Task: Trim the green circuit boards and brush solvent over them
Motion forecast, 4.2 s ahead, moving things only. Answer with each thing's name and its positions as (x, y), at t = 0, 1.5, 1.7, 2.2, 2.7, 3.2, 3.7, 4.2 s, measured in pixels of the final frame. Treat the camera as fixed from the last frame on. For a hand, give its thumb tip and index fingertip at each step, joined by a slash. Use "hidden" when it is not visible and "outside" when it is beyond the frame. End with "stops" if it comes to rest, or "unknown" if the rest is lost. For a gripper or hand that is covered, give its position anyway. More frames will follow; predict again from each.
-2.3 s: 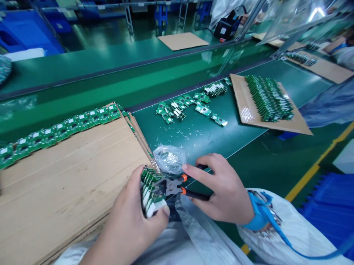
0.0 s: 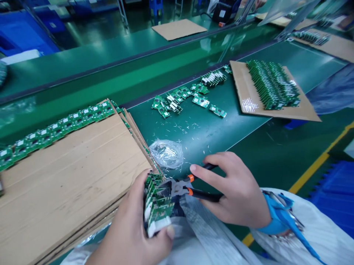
stack of green circuit boards: (157, 205) (162, 196) (160, 200) (158, 222) (158, 221) (161, 212) (165, 207) (168, 202)
black and orange cutting pliers: (186, 187) (180, 180) (192, 168) (193, 195) (186, 193) (183, 188) (184, 185) (188, 179)
left hand: (163, 212)/(152, 169) (169, 203)/(164, 175) (167, 209)/(159, 170) (174, 242)/(151, 175) (174, 244)/(149, 176) (175, 231)/(149, 172) (174, 223)/(154, 170) (176, 212)/(175, 177)
right hand: (201, 184)/(190, 168) (194, 181)/(187, 166) (201, 177)/(194, 157) (206, 180)/(197, 173) (202, 178)/(190, 175) (202, 176)/(191, 170) (203, 177)/(191, 168) (207, 182)/(194, 165)

